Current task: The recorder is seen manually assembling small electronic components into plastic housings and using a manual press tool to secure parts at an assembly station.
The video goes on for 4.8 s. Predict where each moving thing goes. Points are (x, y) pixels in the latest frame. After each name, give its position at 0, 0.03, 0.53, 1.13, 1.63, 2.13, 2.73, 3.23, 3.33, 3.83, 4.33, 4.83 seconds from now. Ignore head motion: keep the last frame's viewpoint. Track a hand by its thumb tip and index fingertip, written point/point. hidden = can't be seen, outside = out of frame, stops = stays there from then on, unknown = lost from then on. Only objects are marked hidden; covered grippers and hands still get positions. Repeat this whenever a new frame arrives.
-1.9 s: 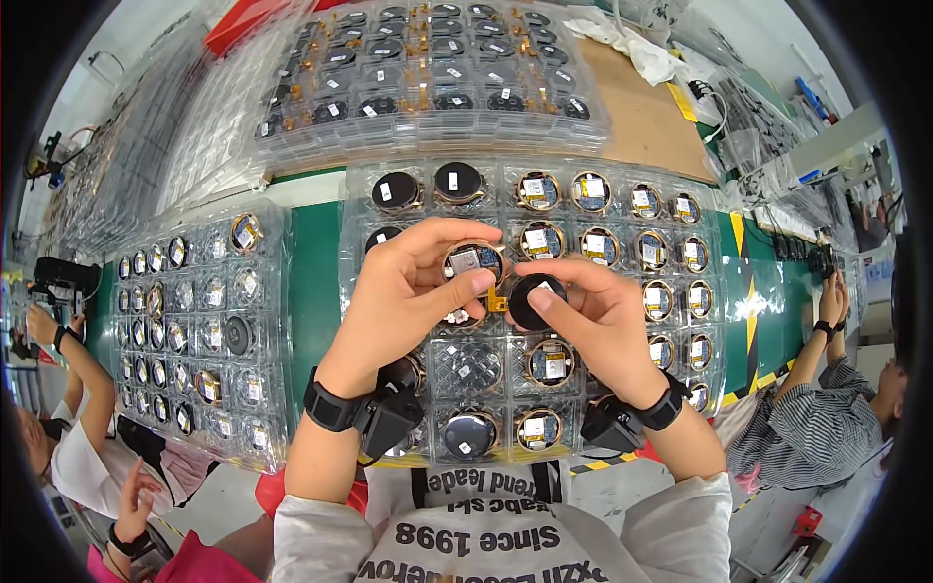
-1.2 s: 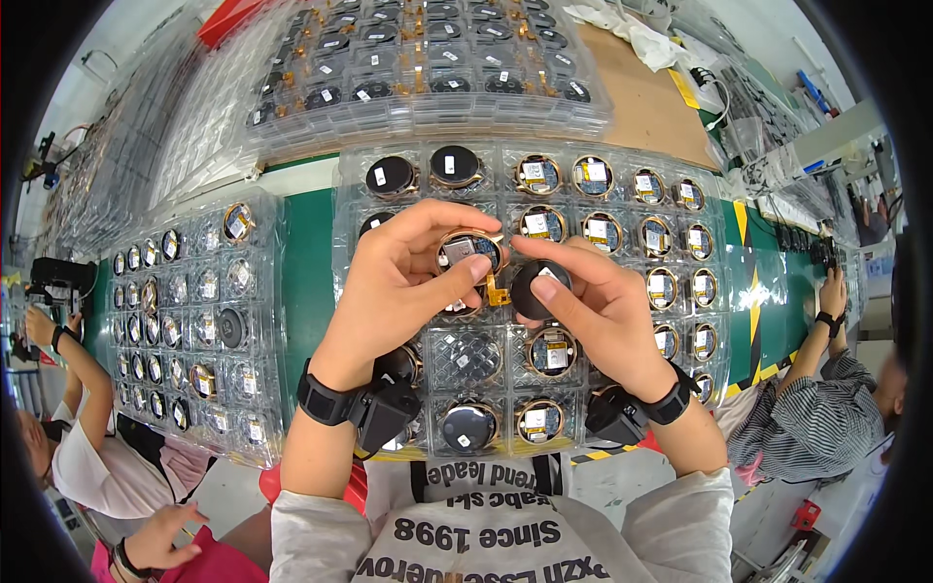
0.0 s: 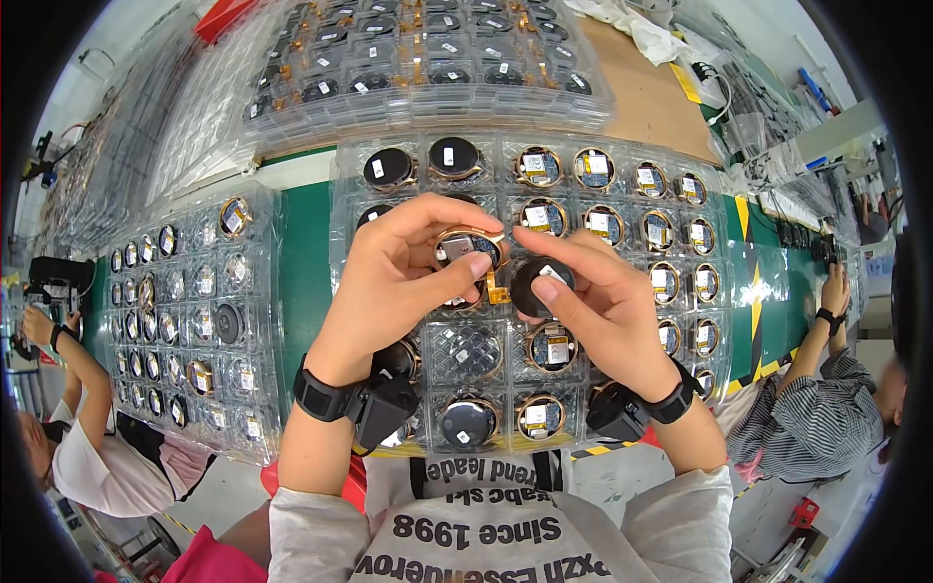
gold watch case with exposed circuit board: (468, 255) (468, 255) (467, 252) (482, 252) (490, 243) (466, 250) (468, 248) (466, 247) (466, 247) (476, 245) (470, 240) (473, 238)
round black watch display: (541, 287) (541, 287) (536, 292) (549, 291) (556, 283) (536, 294) (531, 296) (533, 293) (533, 293) (534, 292) (539, 283) (561, 276)
left hand: (484, 262)/(491, 222) (484, 262)/(491, 223) (486, 259)/(493, 219) (497, 261)/(506, 229) (510, 262)/(519, 228) (488, 255)/(496, 217) (484, 261)/(493, 221) (485, 256)/(491, 210) (484, 256)/(490, 209) (487, 270)/(498, 206) (485, 260)/(490, 207) (507, 264)/(505, 199)
right hand: (536, 290)/(526, 233) (536, 291)/(525, 234) (538, 298)/(519, 240) (548, 294)/(528, 241) (560, 281)/(550, 231) (538, 294)/(537, 254) (532, 296)/(531, 254) (535, 294)/(534, 253) (535, 293)/(535, 254) (537, 286)/(536, 251) (541, 284)/(532, 246) (569, 267)/(559, 243)

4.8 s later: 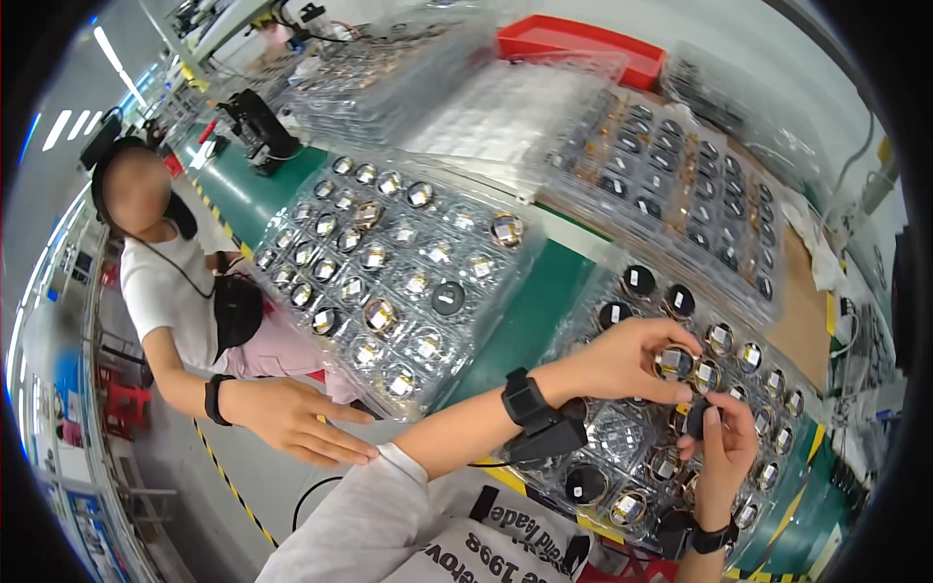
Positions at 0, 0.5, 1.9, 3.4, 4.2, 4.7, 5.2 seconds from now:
gold watch case with exposed circuit board: (674, 363) (686, 372) (672, 364) (685, 390) (642, 438) (638, 386) (645, 388)
round black watch display: (700, 418) (700, 413) (700, 408) (687, 398) (640, 442) (639, 383) (644, 386)
left hand: (685, 391)/(703, 350) (688, 392)/(705, 360) (677, 372)/(695, 349) (674, 398)/(697, 381) (643, 430)/(647, 419) (627, 440)/(635, 428) (479, 425)/(493, 417)
right hand: (708, 414)/(710, 396) (692, 424)/(710, 390) (679, 430)/(708, 375) (685, 415)/(692, 402) (654, 455)/(662, 436) (570, 524)/(578, 498) (662, 556)/(692, 532)

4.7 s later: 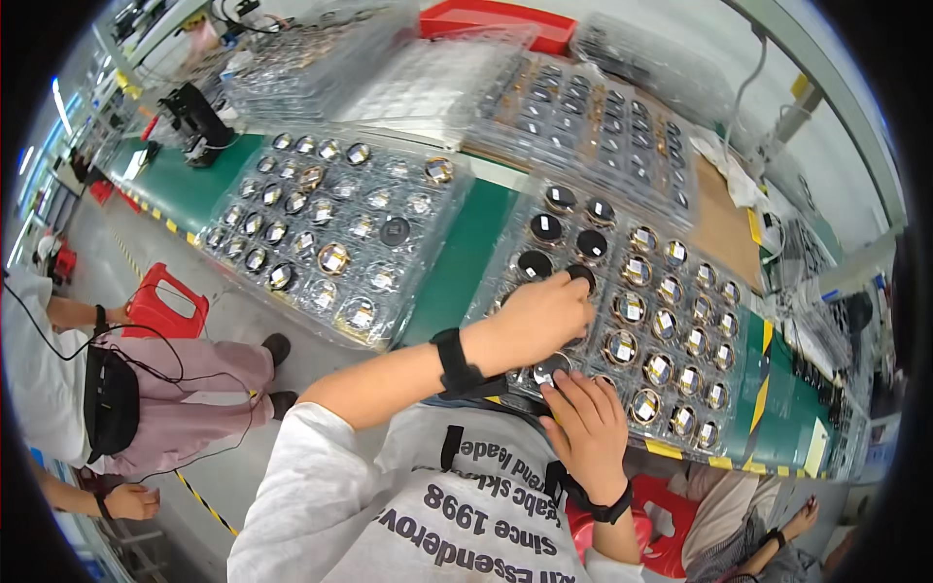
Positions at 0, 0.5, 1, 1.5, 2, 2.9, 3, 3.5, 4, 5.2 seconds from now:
red plastic stool: (165, 308) (165, 308) (165, 308) (165, 308) (165, 308) (165, 308) (165, 308) (165, 308) (165, 308) (135, 248)
left hand: (581, 333)/(586, 321) (441, 347)/(454, 335) (452, 362)/(464, 337) (431, 395)/(425, 389) (470, 431)/(470, 393) (267, 433)/(272, 435) (266, 443)/(273, 444) (188, 415)/(197, 418) (131, 349)/(137, 350) (164, 281)/(175, 277)
right hand: (552, 425)/(551, 393) (651, 426)/(670, 393) (675, 309)/(681, 249) (543, 299)/(534, 211) (328, 333)/(330, 321) (103, 274)/(113, 270) (92, 232)/(105, 233) (107, 142)/(110, 147) (62, 272)/(70, 265) (164, 349)/(176, 346)

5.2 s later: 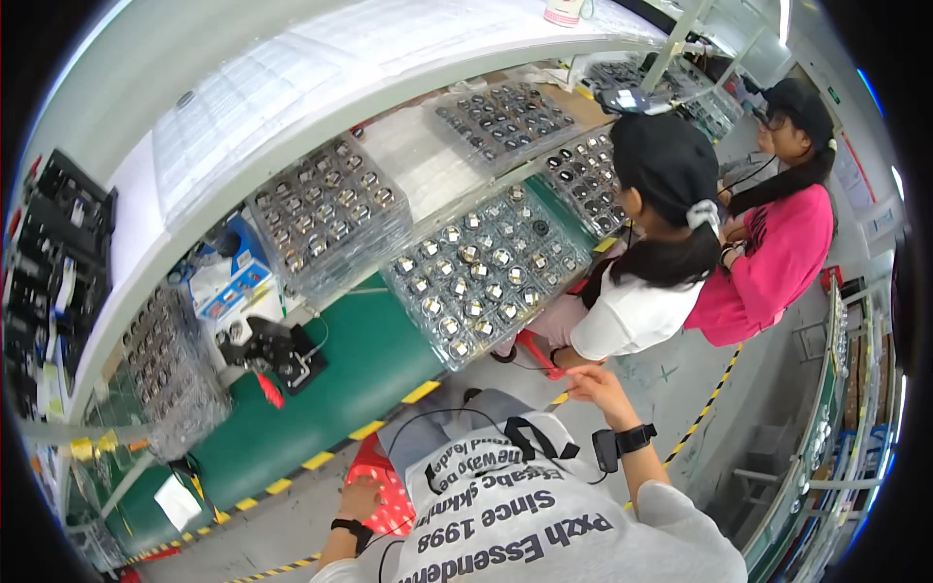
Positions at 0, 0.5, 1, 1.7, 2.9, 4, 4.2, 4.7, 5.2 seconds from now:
red plastic stool: (379, 488) (447, 427) stops
left hand: (381, 495)/(379, 482) (328, 482)/(335, 481) (332, 489)/(340, 485) (328, 474)/(340, 470) (394, 446)/(403, 440) (390, 449)/(391, 441) stops
right hand: (577, 375)/(567, 376) (459, 389)/(456, 384) (398, 326)/(383, 311) (364, 412)/(353, 406) (497, 362)/(516, 337) (511, 284)/(532, 269) (511, 285)/(531, 269) (513, 286)/(535, 272) (530, 232)/(548, 220)

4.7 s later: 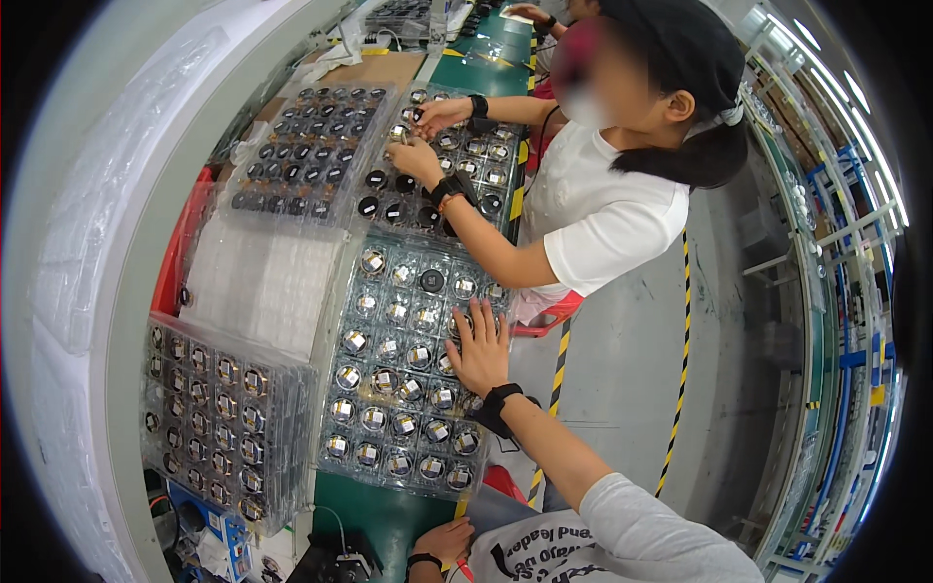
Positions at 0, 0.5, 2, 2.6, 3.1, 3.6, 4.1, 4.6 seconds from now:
red plastic stool: (499, 485) (499, 485) (499, 485) (499, 485) (499, 485) (499, 485) (507, 531) (457, 498)
left hand: (467, 550)/(460, 542) (466, 553)/(457, 547) (465, 555)/(459, 550) (462, 554)/(457, 552) (462, 551)/(458, 546) (459, 566)/(459, 555) (468, 560)/(472, 548) (475, 540)/(477, 527)
right hand: (452, 343)/(462, 310) (424, 268)/(434, 238) (409, 273)/(418, 240) (369, 298)/(366, 265) (371, 304)/(373, 262) (526, 500)/(526, 502) (503, 521)/(497, 516) (471, 485)/(463, 480)

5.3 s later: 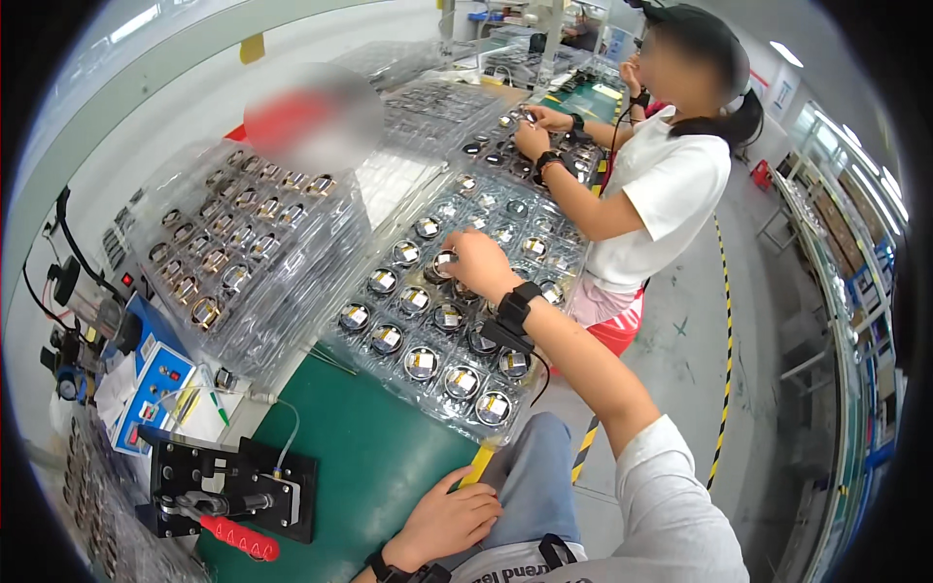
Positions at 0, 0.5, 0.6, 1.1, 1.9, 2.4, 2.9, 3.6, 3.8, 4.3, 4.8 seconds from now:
rose gold watch case with battery: (448, 261) (506, 235) (506, 235) (506, 235) (506, 235) (506, 235) (506, 235) (506, 235) (506, 235) hidden hidden
right hand: (448, 262)/(452, 250) (521, 230)/(523, 230) (523, 229)/(527, 226) (527, 219)/(531, 205) (485, 249)/(483, 236) (523, 276)/(518, 267) (522, 289)/(528, 280) (517, 281)/(516, 275) (520, 278)/(525, 269) (682, 182)/(698, 145) (612, 296)/(612, 300)

